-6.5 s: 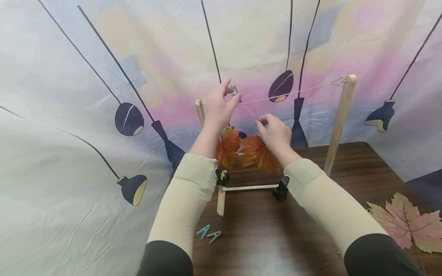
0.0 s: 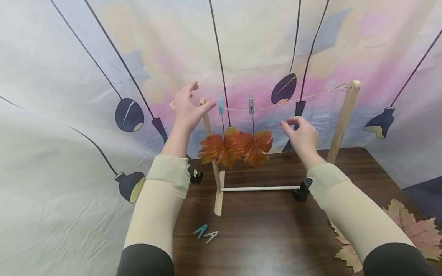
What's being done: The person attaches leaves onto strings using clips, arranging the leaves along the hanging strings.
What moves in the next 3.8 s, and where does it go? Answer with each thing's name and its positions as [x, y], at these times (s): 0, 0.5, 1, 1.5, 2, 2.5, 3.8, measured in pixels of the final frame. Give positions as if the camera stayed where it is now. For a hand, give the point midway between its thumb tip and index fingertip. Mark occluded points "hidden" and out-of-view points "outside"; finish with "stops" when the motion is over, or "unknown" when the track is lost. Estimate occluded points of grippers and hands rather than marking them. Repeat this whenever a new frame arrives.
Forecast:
left hand: [201, 90] [191, 106] [188, 123] [186, 131] [187, 146] [188, 163] [181, 195]
right hand: [280, 121] [284, 124] [288, 127] [292, 129] [295, 137] [303, 147] [321, 167]

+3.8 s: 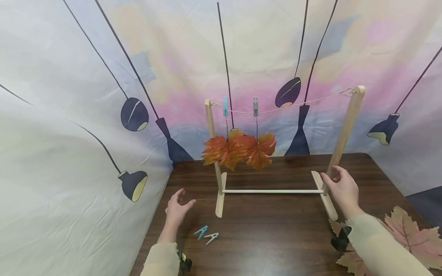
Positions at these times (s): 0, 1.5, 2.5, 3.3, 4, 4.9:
turquoise clothespin: [201, 232] [201, 232] [203, 230] [204, 223] stops
left hand: [183, 195] [192, 233] [191, 234] [194, 227] stops
right hand: [324, 171] [335, 187] [342, 197] [355, 208] [373, 219] [364, 241]

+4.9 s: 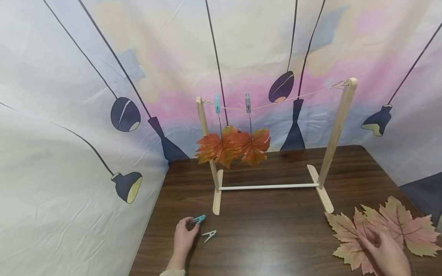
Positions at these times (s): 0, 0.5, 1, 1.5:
pale pink maple leaf: [355, 241] [353, 238] [349, 230] [352, 231]
right hand: [359, 233] [357, 236] [354, 231] [372, 240]

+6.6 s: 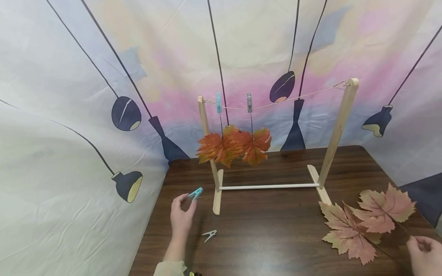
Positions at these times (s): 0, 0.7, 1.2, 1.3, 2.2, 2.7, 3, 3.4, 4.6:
turquoise clothespin: [195, 193] [193, 183] [190, 174] [190, 171] [195, 151] [200, 129] [206, 118] [219, 103] [247, 89]
orange maple leaf with pale back: [383, 209] [370, 185] [366, 178] [366, 178] [351, 189] [331, 180] [313, 184] [311, 172] [291, 161]
left hand: [186, 199] [182, 189] [179, 179] [179, 176] [182, 149] [187, 126] [194, 112] [208, 97] [243, 79]
right hand: [414, 244] [407, 205] [403, 183] [401, 180] [366, 162] [335, 156] [324, 150] [315, 144] [293, 131]

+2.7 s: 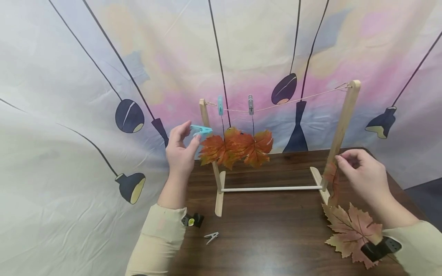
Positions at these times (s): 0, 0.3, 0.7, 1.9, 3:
turquoise clothespin: [202, 131] [208, 120] [220, 105] [248, 91] [269, 92]
orange maple leaf with pale back: [333, 182] [314, 186] [312, 174] [293, 163] [285, 161]
left hand: [188, 129] [196, 114] [209, 99] [244, 82] [266, 84]
right hand: [337, 158] [325, 152] [317, 146] [294, 133] [282, 125]

